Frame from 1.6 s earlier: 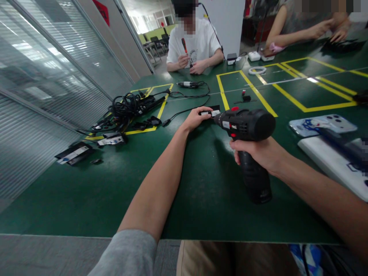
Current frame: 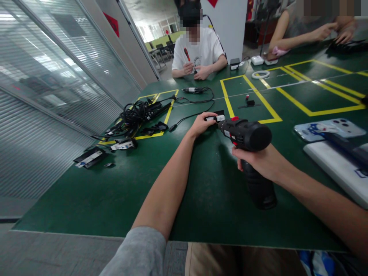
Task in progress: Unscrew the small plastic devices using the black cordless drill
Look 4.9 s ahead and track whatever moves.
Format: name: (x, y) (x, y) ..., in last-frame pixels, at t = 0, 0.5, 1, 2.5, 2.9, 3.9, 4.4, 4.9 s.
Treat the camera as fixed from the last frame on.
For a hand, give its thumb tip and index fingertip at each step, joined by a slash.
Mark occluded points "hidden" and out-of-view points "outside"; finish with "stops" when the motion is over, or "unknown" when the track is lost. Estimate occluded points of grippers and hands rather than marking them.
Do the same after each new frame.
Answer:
black cordless drill: (251, 147) (225, 162) (223, 179) (224, 184) stops
black plastic device housing: (216, 117) (216, 117) (217, 117) (215, 116) (217, 113) (138, 148) (102, 189) (105, 187)
silver-white device insert: (218, 118) (217, 119) (218, 119) (216, 118) (219, 116) (233, 108) (229, 110) (193, 133)
left hand: (215, 122)/(217, 116) (220, 125)/(218, 115) (218, 125)/(219, 115) (214, 122)/(216, 114) (217, 120)/(218, 113) (140, 149)/(135, 145) (105, 189)/(98, 177) (187, 149)/(182, 124)
right hand: (232, 154)/(233, 156) (231, 178)/(229, 141) (215, 178)/(224, 146) (240, 108)/(233, 104) (226, 119)/(221, 112) (242, 110)/(241, 110) (238, 112)/(236, 111) (205, 133)/(200, 128)

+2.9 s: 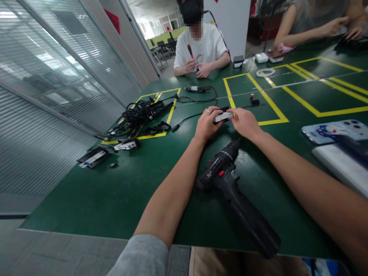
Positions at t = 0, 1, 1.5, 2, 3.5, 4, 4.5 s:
black plastic device housing: (222, 113) (142, 149) (107, 190) (116, 190) stops
silver-white device insert: (223, 117) (238, 108) (234, 111) (198, 135) hidden hidden (111, 179)
left hand: (221, 121)/(222, 113) (144, 150)/(139, 145) (110, 189)/(102, 177) (191, 151)/(186, 125) unknown
right hand: (230, 119)/(225, 113) (248, 110)/(246, 111) (243, 112)/(241, 112) (209, 134)/(205, 130) (209, 132)/(209, 136) (210, 132)/(209, 136) (213, 133)/(204, 126)

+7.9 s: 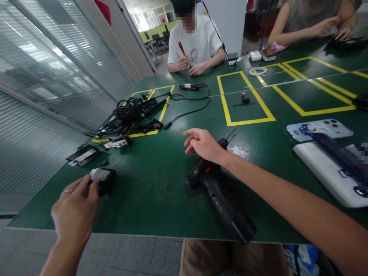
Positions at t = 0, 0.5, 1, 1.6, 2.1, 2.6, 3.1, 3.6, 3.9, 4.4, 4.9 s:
black cordless drill: (214, 186) (214, 186) (214, 186) (214, 186) (214, 186) (213, 181) (216, 178) (171, 139) (171, 140) (180, 150) (182, 154)
black plastic device housing: (105, 182) (105, 182) (110, 184) (174, 135) (209, 126) (208, 127) (208, 127) (208, 127) (208, 127) (213, 120) (212, 117)
silver-white device insert: (98, 176) (104, 178) (108, 180) (180, 136) (212, 127) (208, 129) (208, 129) (208, 129) (208, 129) (214, 122) (214, 119)
right hand: (191, 144)/(182, 136) (190, 144)/(182, 137) (189, 143)/(181, 138) (188, 135)/(184, 138) (205, 191)/(204, 168) (218, 205)/(216, 173) (223, 212)/(231, 179) (214, 166)/(215, 132) (210, 130)/(214, 111) (210, 124)/(211, 114) (211, 121)/(213, 110)

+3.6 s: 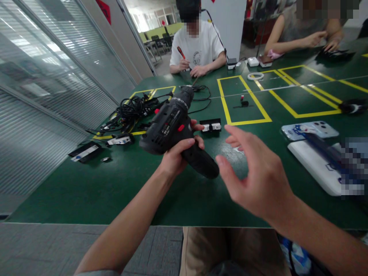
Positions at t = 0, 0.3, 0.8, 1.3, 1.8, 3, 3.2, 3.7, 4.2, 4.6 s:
black cordless drill: (179, 134) (177, 136) (186, 145) (187, 149) (187, 149) stops
black plastic device housing: (210, 126) (210, 126) (214, 120) (214, 117) stops
silver-white device insert: (211, 127) (211, 127) (215, 121) (215, 119) stops
left hand: (195, 140)/(195, 124) (188, 142)/(190, 131) (195, 153)/(201, 141) (199, 157)/(203, 148) (200, 157)/(203, 147) (202, 155)/(203, 148) stops
right hand: (220, 157)/(221, 127) (211, 128)/(216, 111) (211, 124)/(212, 115) (212, 121)/(214, 111) (212, 120)/(214, 112) (212, 122)/(213, 112) (212, 122)/(212, 112) (215, 122)/(213, 111) stops

